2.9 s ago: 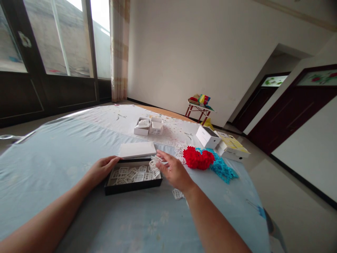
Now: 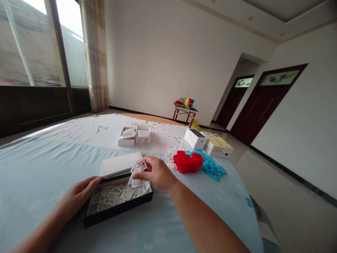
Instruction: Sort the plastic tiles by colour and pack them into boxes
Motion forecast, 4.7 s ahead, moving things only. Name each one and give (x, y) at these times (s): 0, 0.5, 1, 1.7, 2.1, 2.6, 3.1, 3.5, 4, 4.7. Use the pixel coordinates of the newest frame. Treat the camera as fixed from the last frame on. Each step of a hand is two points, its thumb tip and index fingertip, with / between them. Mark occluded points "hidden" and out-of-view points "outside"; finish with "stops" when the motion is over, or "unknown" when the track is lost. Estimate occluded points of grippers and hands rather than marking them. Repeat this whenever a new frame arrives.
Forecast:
pile of white plastic tiles: (170, 159) (170, 159) (165, 161) (158, 164) (162, 165) stops
pile of red plastic tiles: (188, 162) (188, 162) (188, 162) (188, 162) (188, 162) (188, 162) (188, 176) (190, 173) (190, 176) (192, 171)
right hand: (132, 178)/(136, 166) (163, 142)/(162, 141) (157, 149)/(162, 146) (151, 164)/(156, 157) (160, 154)/(157, 152) (162, 155)/(163, 152) (185, 171)/(182, 165) (172, 168)/(165, 160) (185, 171)/(181, 163) (158, 181)/(155, 169)

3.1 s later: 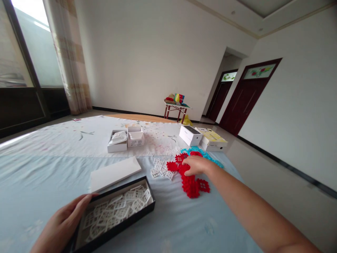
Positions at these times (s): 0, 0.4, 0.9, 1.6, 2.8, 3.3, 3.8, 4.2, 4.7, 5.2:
pile of white plastic tiles: (162, 169) (162, 169) (162, 169) (160, 169) (156, 184) (156, 187) (156, 187) (154, 187) (155, 190) hidden
right hand: (186, 172)/(181, 166) (171, 170)/(163, 162) (185, 171)/(181, 164) (158, 186)/(153, 173) (170, 174)/(167, 173) (166, 183)/(162, 171) (156, 194)/(160, 180) (156, 194)/(156, 182) (161, 182)/(159, 179) (113, 196)/(115, 177)

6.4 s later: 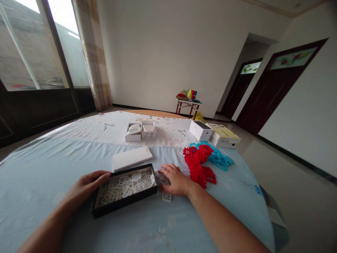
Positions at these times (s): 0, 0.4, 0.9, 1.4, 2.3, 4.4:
pile of white plastic tiles: (162, 180) (163, 184) (164, 186) (161, 181) (167, 176) (155, 161)
right hand: (160, 189)/(157, 171) (158, 197)/(155, 176) (158, 203)/(156, 181) (158, 192)/(158, 177) (166, 178)/(163, 172) (157, 162)/(153, 156)

